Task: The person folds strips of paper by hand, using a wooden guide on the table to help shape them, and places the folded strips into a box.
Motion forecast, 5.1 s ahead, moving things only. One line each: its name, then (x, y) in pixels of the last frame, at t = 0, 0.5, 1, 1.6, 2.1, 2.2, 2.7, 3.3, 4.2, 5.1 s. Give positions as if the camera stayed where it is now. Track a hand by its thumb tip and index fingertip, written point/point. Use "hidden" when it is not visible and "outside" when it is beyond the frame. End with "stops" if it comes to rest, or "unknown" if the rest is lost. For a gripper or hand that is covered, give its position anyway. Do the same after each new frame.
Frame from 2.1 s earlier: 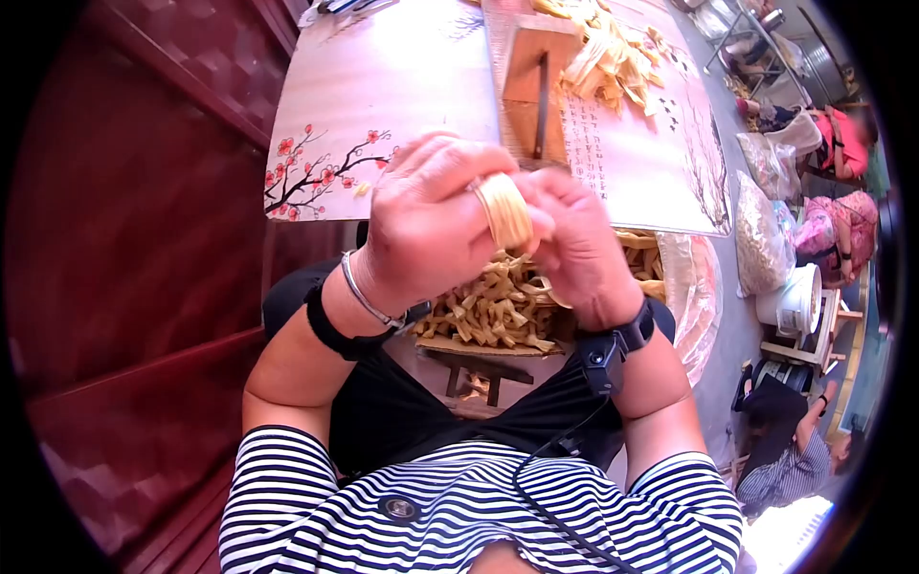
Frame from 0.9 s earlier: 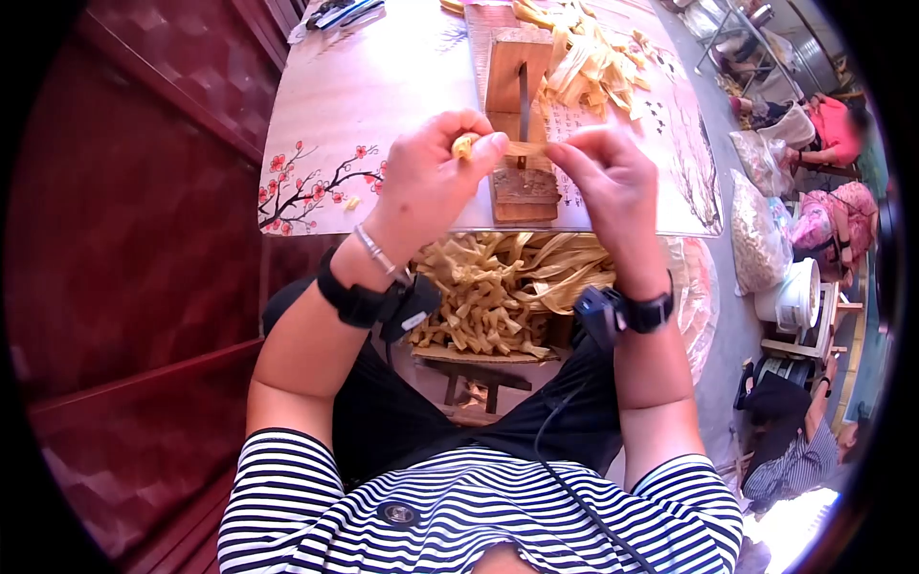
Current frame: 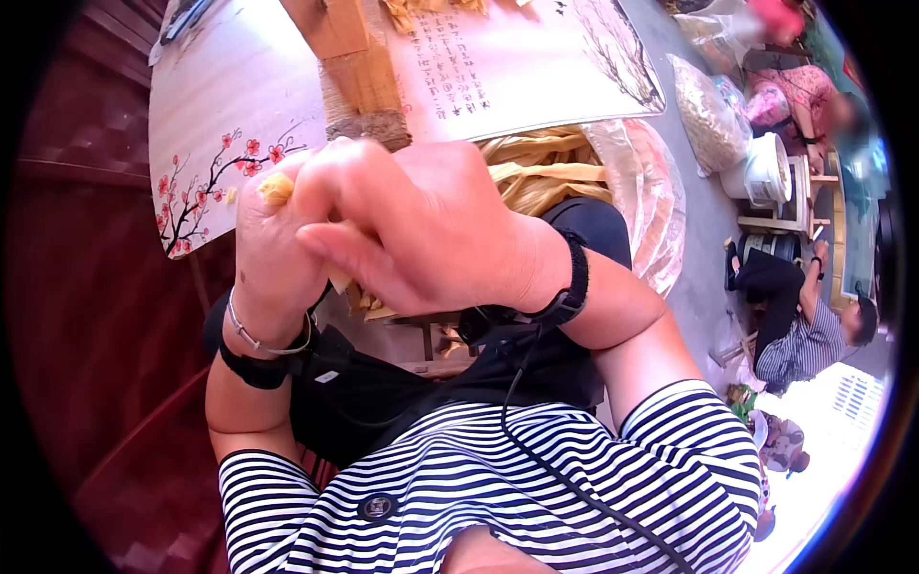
long pale yellow strip: (323, 215) (334, 280) (302, 251) (336, 183) (337, 183) (332, 148) (334, 129) (316, 211) (301, 178) (348, 102)
bunch of knotted yellow strips: (277, 189) (316, 273) (308, 316) (288, 260) (235, 195) (227, 172) (272, 192) (289, 268) (170, 211) (255, 163)
left hand: (318, 164)/(341, 169) (393, 275)/(394, 263) (360, 231)/(337, 179) (313, 189)/(309, 175) (300, 176)/(289, 170) (283, 142)/(272, 144) (290, 137)/(305, 116) (376, 269)/(354, 180) (205, 150)/(233, 152) (294, 119)/(300, 128)
right hand: (315, 227)/(331, 193) (343, 281)/(402, 239) (310, 220)/(318, 246) (342, 159)/(365, 214) (357, 165)/(370, 191) (371, 128)/(382, 141) (351, 137)/(366, 127) (338, 182)/(345, 201) (357, 134)/(374, 211) (373, 109)/(385, 102)

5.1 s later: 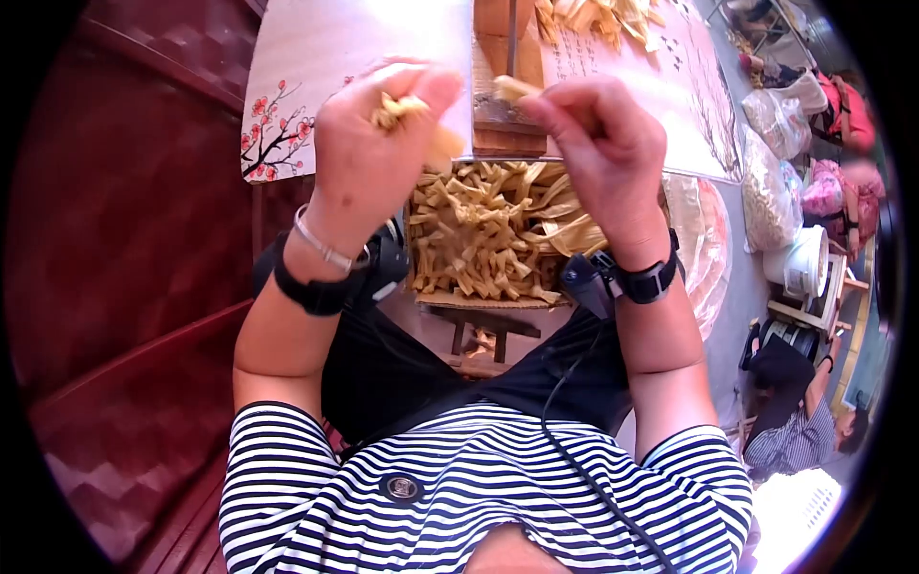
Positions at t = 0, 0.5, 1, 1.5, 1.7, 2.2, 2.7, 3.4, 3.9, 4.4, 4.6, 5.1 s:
long pale yellow strip: (514, 90) (463, 164) (482, 161) (474, 133) (482, 173) (561, 69) (525, 296) (483, 139) (469, 149) (502, 115) (519, 79) (501, 117)
bunch of knotted yellow strips: (401, 112) (420, 184) (445, 186) (329, 121) (411, 124) (422, 77) (491, 264) (459, 175) (321, 129) (397, 94) (445, 60) (337, 76)
left hand: (460, 86)/(456, 96) (518, 237)/(523, 198) (487, 170)/(487, 142) (424, 104)/(430, 87) (472, 142)/(468, 129) (452, 62)/(454, 47) (529, 284)/(542, 285) (485, 159)/(477, 132) (404, 99)/(423, 102) (455, 104)/(457, 93) (469, 62)/(462, 59) (359, 30)/(371, 55)
right hand: (536, 105)/(549, 103) (528, 135)/(539, 159) (506, 148)/(499, 152) (529, 127)/(528, 197) (502, 145)/(506, 195) (564, 73)/(581, 81) (515, 210)/(549, 203) (514, 143)/(500, 143) (530, 133)/(517, 215) (541, 110)/(545, 125) (554, 72)/(574, 80) outside

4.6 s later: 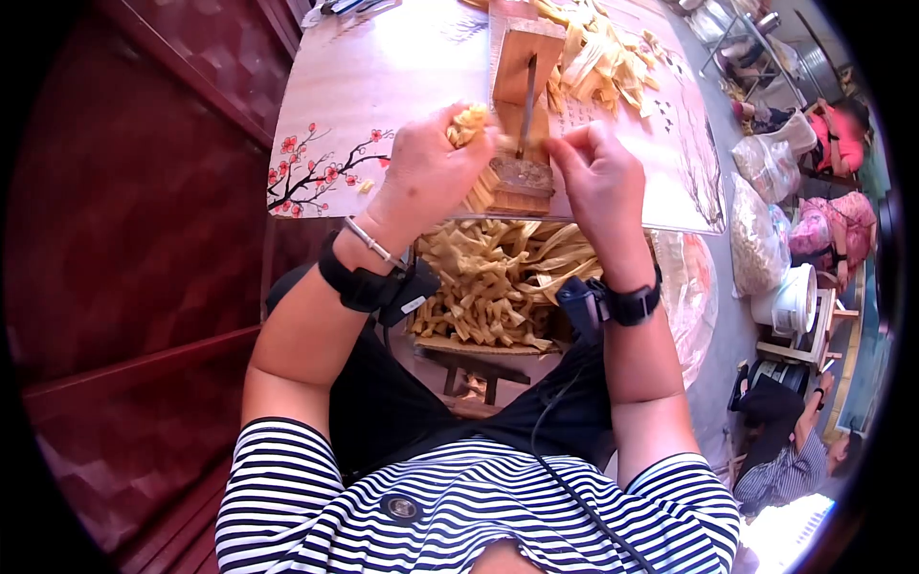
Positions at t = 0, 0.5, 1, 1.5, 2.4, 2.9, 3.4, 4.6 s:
long pale yellow strip: (528, 146) (514, 183) (490, 238) (504, 250) (499, 190) (525, 150) (566, 111) (498, 282)
bunch of knotted yellow strips: (467, 126) (375, 131) (467, 213) (486, 284) (398, 165) (454, 135) (488, 254) hidden
left hand: (487, 130)/(482, 126) (399, 93)/(405, 116) (507, 233)/(508, 252) (534, 261)/(523, 231) (467, 178)/(470, 175) (491, 143)/(490, 140) (504, 288)/(502, 255) (541, 297)/(541, 248)
right hand: (559, 141)/(575, 148) (508, 60)/(543, 53) (483, 246)/(497, 233) (509, 231)/(484, 234) (538, 205)/(524, 258) (553, 155)/(563, 159) (576, 135)/(598, 134) (489, 297)/(491, 298)

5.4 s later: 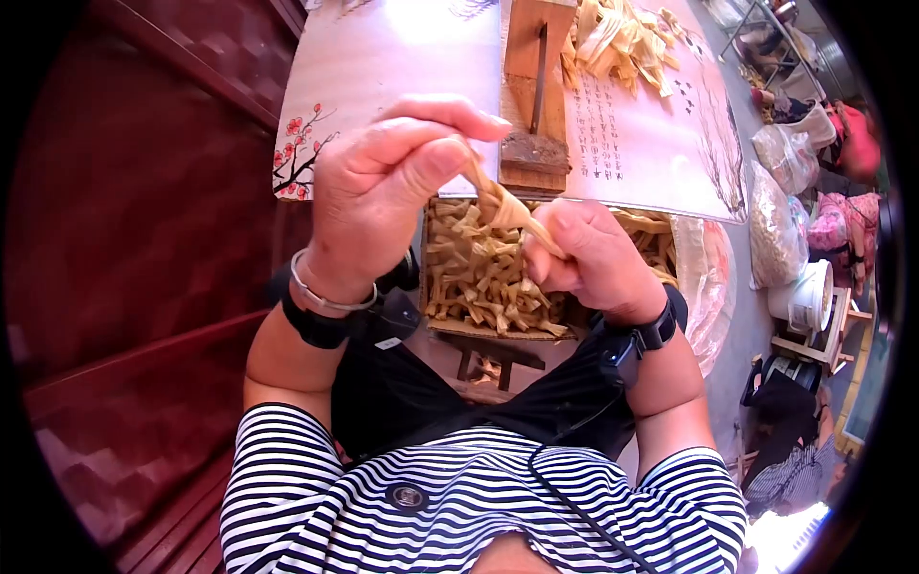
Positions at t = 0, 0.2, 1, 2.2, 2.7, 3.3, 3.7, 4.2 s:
long pale yellow strip: (504, 208) (497, 190) (535, 141) (508, 198) (479, 164) (556, 109) (548, 202) (562, 306)
bunch of knotted yellow strips: hidden hidden (448, 168) (498, 243) (437, 171) (475, 102) (475, 194) (533, 281)
left hand: (475, 157)/(484, 142) (501, 205)/(509, 174) (492, 133)/(496, 122) (494, 210)/(497, 208) (501, 193)/(505, 186) (501, 103)/(493, 110) (539, 199)/(546, 226) (579, 330)/(580, 322)
right hand: (551, 203)/(536, 272) (533, 205)/(526, 266) (550, 157)/(572, 158) (509, 213)/(517, 221) (534, 196)/(529, 248) (574, 112)/(591, 120) (549, 203)/(559, 197) (576, 190)/(568, 184)

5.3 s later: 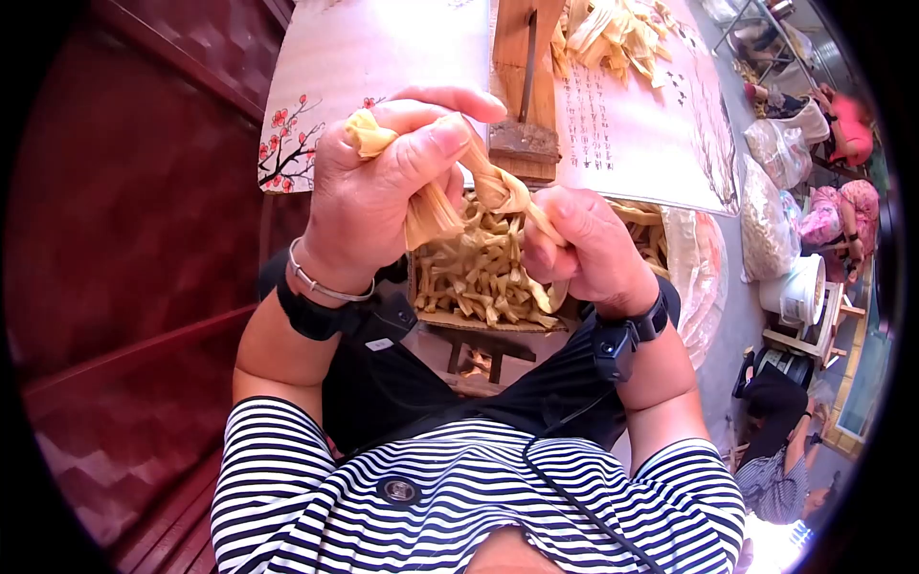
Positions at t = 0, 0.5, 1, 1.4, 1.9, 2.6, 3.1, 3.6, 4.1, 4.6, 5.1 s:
long pale yellow strip: (503, 192) (528, 144) (527, 154) (545, 285) (504, 182) (514, 194) (501, 198) (559, 95) (538, 234) (524, 232) (504, 183)
bunch of knotted yellow strips: (370, 136) (441, 117) (455, 157) (501, 286) (487, 199) (462, 204) (434, 150) (449, 87) (510, 226) (492, 263) (491, 220)
left hand: (462, 136)/(488, 146) (492, 125)/(500, 125) (499, 138)/(493, 143) (547, 334)/(556, 312) (512, 200)/(515, 175) (499, 194)/(495, 201) (493, 178)/(495, 167) (471, 86)/(470, 76) (542, 264)/(530, 279) (511, 234)/(533, 212) (493, 207)/(505, 189)
right hand: (552, 183)/(547, 252) (562, 144)/(564, 158) (537, 171)/(558, 173) (541, 199)/(546, 213) (532, 176)/(523, 184) (520, 203)/(515, 244) (525, 185)/(516, 229) (567, 102)/(579, 108) (529, 235)/(550, 234) (509, 217)/(503, 230) (502, 206)/(507, 202)

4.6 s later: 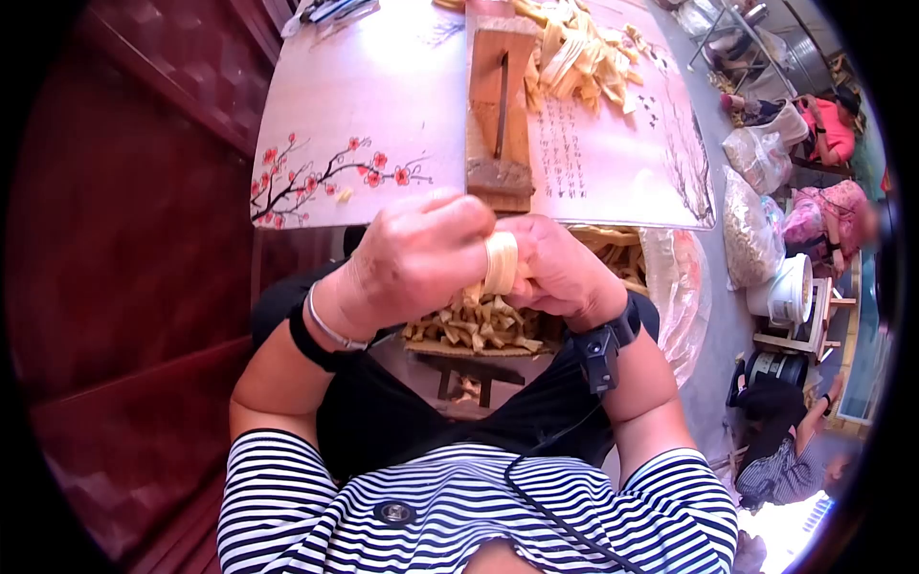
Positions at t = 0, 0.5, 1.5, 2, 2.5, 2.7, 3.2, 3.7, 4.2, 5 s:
long pale yellow strip: (500, 263) (480, 218) (496, 184) (538, 138) (626, 111) hidden hidden hidden hidden hidden
bunch of knotted yellow strips: (471, 293) (470, 253) (410, 175) (420, 145) (491, 293) hidden hidden hidden hidden hidden
long pale yellow strip: hidden hidden hidden hidden hidden hidden (523, 237) (543, 273) (504, 365) (464, 376)
left hand: (487, 265)/(506, 243) (471, 240)/(481, 223) (461, 180)/(462, 171) (455, 145)/(448, 144) (477, 315)/(500, 274) (466, 277)/(482, 245) (467, 289)/(495, 272) (449, 279)/(459, 261) (510, 320)/(531, 314) (428, 279)/(436, 259)
right hand: (486, 249)/(481, 261) (479, 239)/(484, 235) (526, 188)/(518, 189) (555, 142)/(554, 148) (635, 127)/(639, 108) (651, 167)/(646, 148) (542, 249)/(531, 238) (547, 281)/(550, 273) (494, 464)/(499, 443) (449, 376)/(435, 309)

